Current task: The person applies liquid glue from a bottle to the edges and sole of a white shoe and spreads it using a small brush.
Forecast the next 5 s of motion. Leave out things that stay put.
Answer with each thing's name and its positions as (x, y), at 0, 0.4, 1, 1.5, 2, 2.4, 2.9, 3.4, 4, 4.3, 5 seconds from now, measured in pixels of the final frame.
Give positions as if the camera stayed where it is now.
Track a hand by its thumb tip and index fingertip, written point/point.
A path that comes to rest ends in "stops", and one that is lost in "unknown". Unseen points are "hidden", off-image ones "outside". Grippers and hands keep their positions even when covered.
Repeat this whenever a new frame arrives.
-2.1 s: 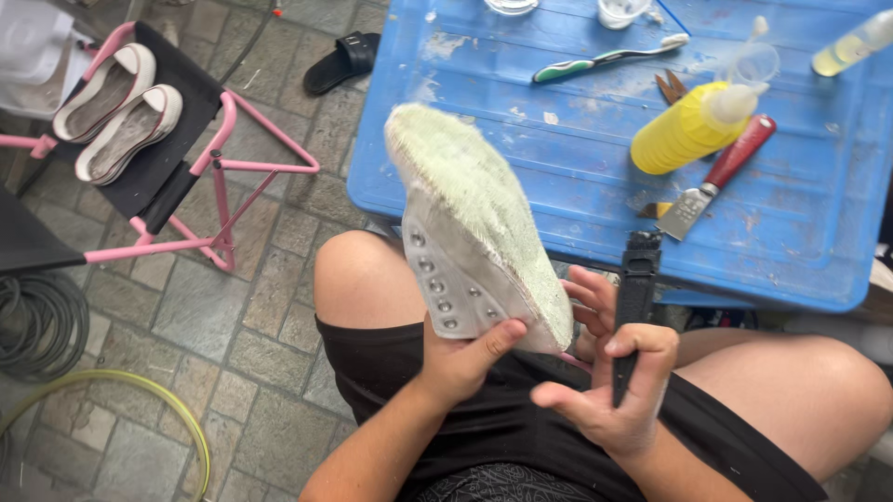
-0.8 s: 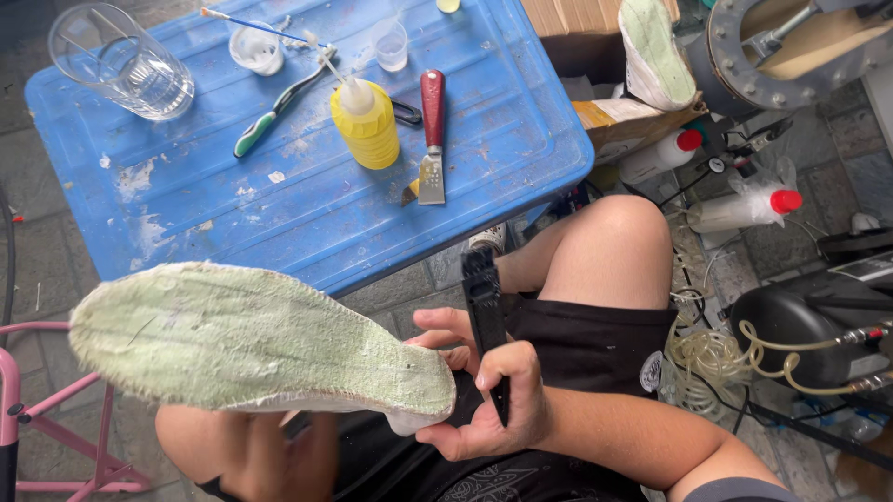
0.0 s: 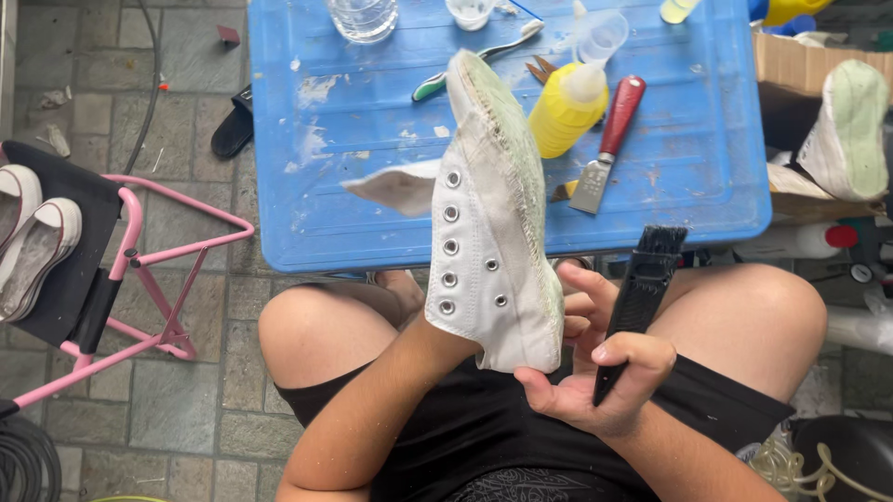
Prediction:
white canvas shoe: (495, 223) (446, 227) (465, 211) (455, 196) (461, 197) (456, 195) (487, 209) (502, 215) (513, 220) stops
small black brush: (636, 307) (604, 266) (748, 198) (700, 127) (642, 162) (636, 163) (637, 151) (673, 144) hidden hidden hidden
yellow glue bottle: (568, 107) (568, 107) (568, 107) (568, 107) (568, 107) (606, 100) (587, 100) (608, 75) (612, 99) (610, 106) (613, 107)
left hand: (535, 256)/(528, 222) (500, 258)/(495, 228) (511, 239)/(509, 199) (481, 205)/(462, 174) (478, 198)/(471, 169) (471, 195)/(466, 168) (501, 220)/(496, 186) (519, 233)/(511, 199) (529, 245)/(523, 213) stops
right hand: (517, 372)/(603, 344) (568, 320)/(594, 300) (706, 178)/(713, 149) (693, 128)/(673, 170) (680, 120)/(640, 178) (654, 119)/(625, 169) (642, 112)/(615, 139) (671, 134)/(661, 122) (693, 158)/(682, 98) (687, 160)/(675, 101) (689, 166)/(674, 104)

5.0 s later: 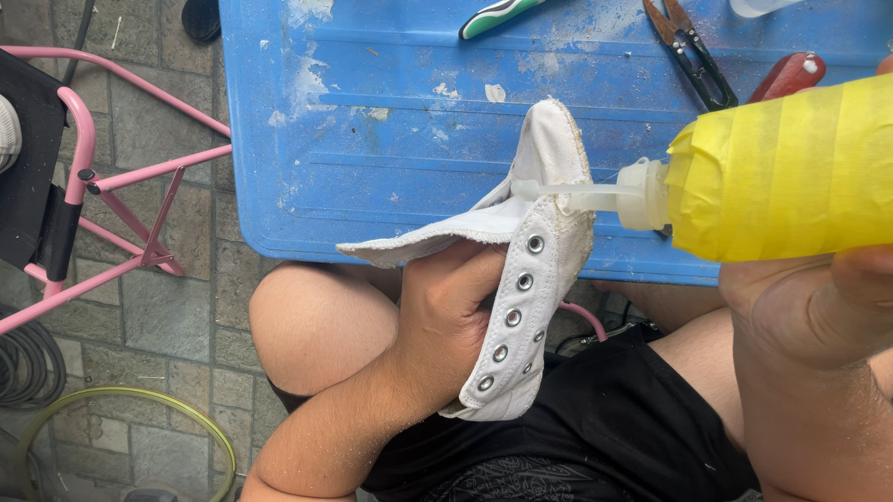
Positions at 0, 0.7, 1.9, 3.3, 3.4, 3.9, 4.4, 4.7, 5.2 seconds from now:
white canvas shoe: (537, 258) (529, 257) (511, 267) (481, 264) (474, 264) (489, 267) (505, 288) (513, 289) (517, 287)
small black brush: hidden hidden hidden (715, 138) (698, 137) (742, 209) (799, 104) (733, 244) (688, 232)
yellow glue bottle: (781, 173) (768, 195) (749, 247) (700, 73) (682, 74) (646, 80) stops
left hand: (553, 293)/(549, 249) (548, 278)/(545, 227) (538, 280)/(540, 236) (502, 277)/(499, 227) (496, 279)/(493, 226) (505, 296)/(494, 241) (536, 345)/(542, 291) (525, 337)/(545, 283) (538, 331)/(551, 283)
right hand: (858, 259)/(864, 119) (853, 269)/(836, 142) (826, 312)/(803, 191) (743, 66)/(659, 57) (728, 54)/(640, 51) (742, 159)/(683, 220) (833, 249)/(788, 222) (808, 240)/(768, 210) (660, 235)/(680, 200)

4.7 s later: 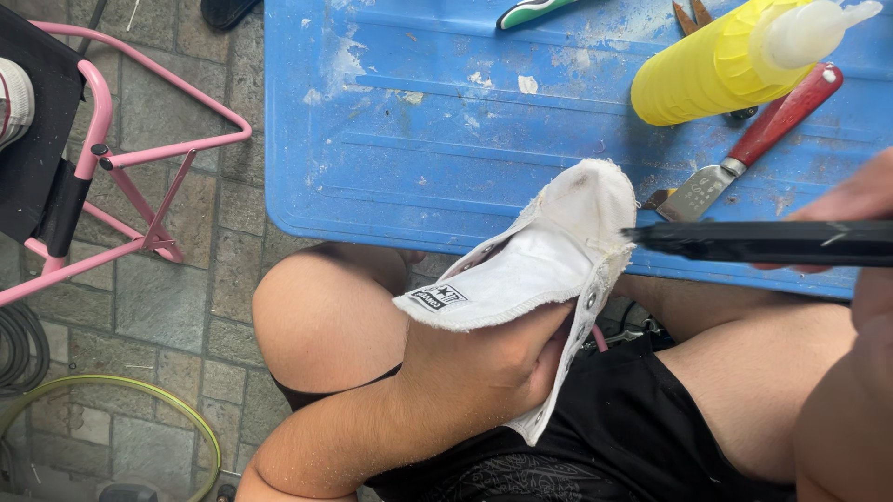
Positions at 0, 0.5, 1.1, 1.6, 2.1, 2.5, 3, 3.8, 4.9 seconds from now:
white canvas shoe: (561, 279) (563, 277) (572, 280) (568, 271) (576, 266) (577, 266) (580, 270) (571, 265) (553, 260)
small black brush: (781, 243) (750, 225) (753, 346) (739, 369) (748, 344) (757, 351) (747, 361) (741, 360) (751, 282)
left hand: (569, 327)/(596, 273) (582, 322)/(599, 274) (576, 335)/(580, 287) (591, 329)/(584, 266) (593, 323)/(582, 269) (592, 321)/(587, 266) (598, 336)/(587, 275) (588, 309)/(581, 263) (571, 288)/(570, 244)
right hand: (864, 237)/(815, 211) (722, 227)/(740, 195) (759, 405)/(794, 354) (739, 409)/(766, 365) (740, 368)/(788, 340) (746, 392)/(791, 340) (736, 395)/(778, 365) (730, 395)/(778, 362) (828, 322)/(788, 287)

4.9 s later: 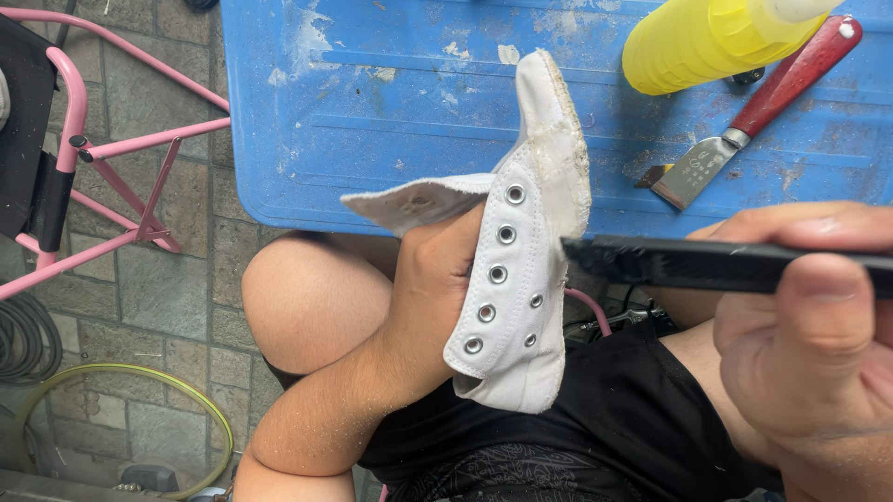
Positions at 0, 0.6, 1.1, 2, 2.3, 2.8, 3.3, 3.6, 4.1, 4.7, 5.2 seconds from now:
white canvas shoe: (527, 244) (533, 237) (530, 257) (523, 245) (522, 245) (514, 245) (500, 240) (506, 245) (504, 243) (499, 242) (489, 248)
small black brush: (739, 266) (712, 332) (710, 338) (697, 369) (697, 373) (674, 382) (665, 390) (719, 293) (678, 372) (644, 403) (625, 433)
left hand: (547, 274)/(545, 226) (566, 290)/(566, 243) (559, 299)/(554, 262) (548, 281)/(543, 235) (546, 287)/(534, 249) (539, 277)/(535, 238) (528, 270)/(517, 205) (533, 269)/(525, 215) (526, 264)/(521, 207) (523, 256)/(510, 189) (501, 236)/(501, 176)
right hand: (821, 314)/(782, 271) (687, 341)/(740, 314) (693, 354)/(745, 321) (680, 371)/(731, 360) (679, 375)/(738, 360) (672, 387)/(716, 376) (657, 387)/(680, 358) (832, 345)/(772, 279) (681, 365)/(730, 367) (652, 417)/(690, 393) (675, 453)/(700, 413)

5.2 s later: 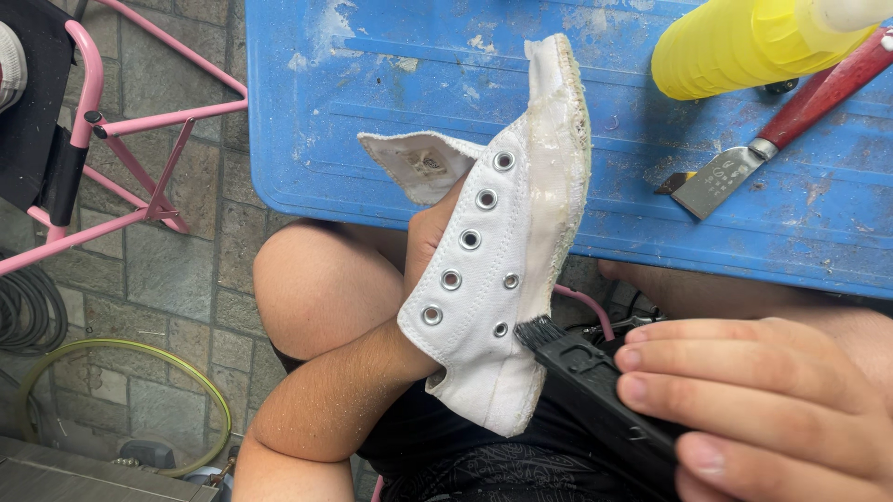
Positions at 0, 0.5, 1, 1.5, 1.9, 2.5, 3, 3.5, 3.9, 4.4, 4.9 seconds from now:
white canvas shoe: (508, 240) (525, 241) (468, 197) (498, 184) (501, 182) (539, 197) (523, 187) (475, 161) (501, 171) (524, 192) (547, 198)
small black brush: (642, 432) (701, 358) (758, 322) (744, 291) (721, 303) (706, 346) (740, 341) (691, 168) (676, 148) (739, 237) hidden
yellow glue bottle: (756, 39) (756, 39) (756, 39) (756, 39) (756, 39) (756, 39) (756, 39) (754, 46) (747, 47) (829, 208) (801, 262)
left hand: (521, 228)/(524, 168) (540, 253)/(537, 180) (482, 214)/(479, 189) (440, 231)/(471, 171) (448, 241)/(500, 176) (496, 270)/(531, 228) (479, 241)/(517, 206) (453, 215)/(477, 172) (473, 217)/(498, 202) (501, 241)/(529, 233) (518, 250)/(543, 243)
right hand: (692, 456)/(723, 416) (685, 411)/(743, 380) (817, 364)/(835, 308) (874, 259)/(787, 230) (817, 277)/(749, 254) (705, 410)/(741, 395) (733, 439)/(755, 350) outside/(703, 98) (852, 42)/(707, 50) outside/(863, 151) (868, 373)/(872, 188)

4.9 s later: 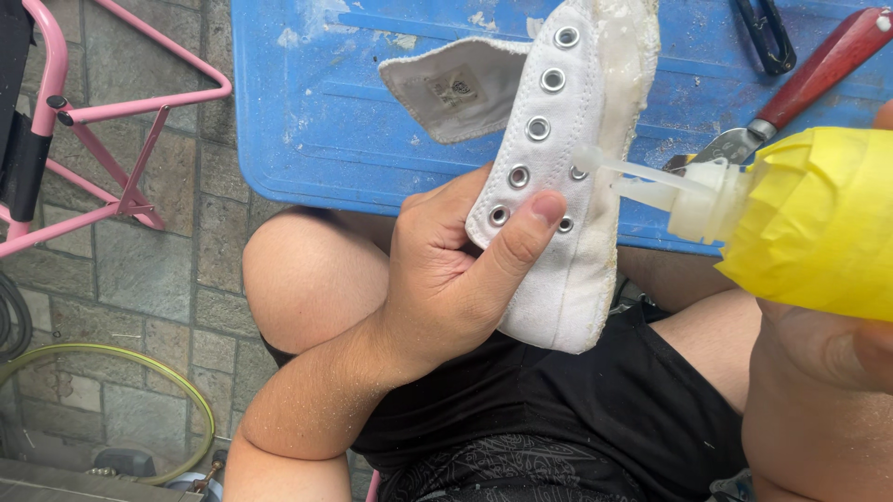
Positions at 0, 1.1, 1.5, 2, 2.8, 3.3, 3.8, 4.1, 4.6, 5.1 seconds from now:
white canvas shoe: (575, 160) (576, 159) (568, 153) (557, 145) (503, 133) (500, 127) (502, 124) (500, 127) (548, 143) (561, 147)
small black brush: hidden hidden (711, 216) (715, 240) (697, 220) (687, 209) (707, 180) (697, 244) (773, 217) (744, 282)
yellow glue bottle: (809, 220) (798, 261) (780, 296) (761, 341) (757, 334) (749, 99) (785, 55) (780, 65) stops
left hand: (550, 210)/(566, 209) (547, 211)/(562, 193) (544, 200)/(559, 184) (532, 189)/(551, 184) (484, 165)/(513, 176) (470, 157)/(500, 169) (474, 164)/(499, 150) (473, 166)/(498, 152) (517, 185)/(542, 169) (538, 191)/(556, 173)
right hand: (872, 324)/(868, 151) (838, 331)/(843, 218) (820, 353)/(819, 246) (792, 392)/(813, 280) (774, 376)/(792, 235) (808, 99)/(716, 108) (833, 91)/(707, 108) (867, 251)/(723, 235) (859, 346)/(805, 246) (801, 393)/(801, 302)

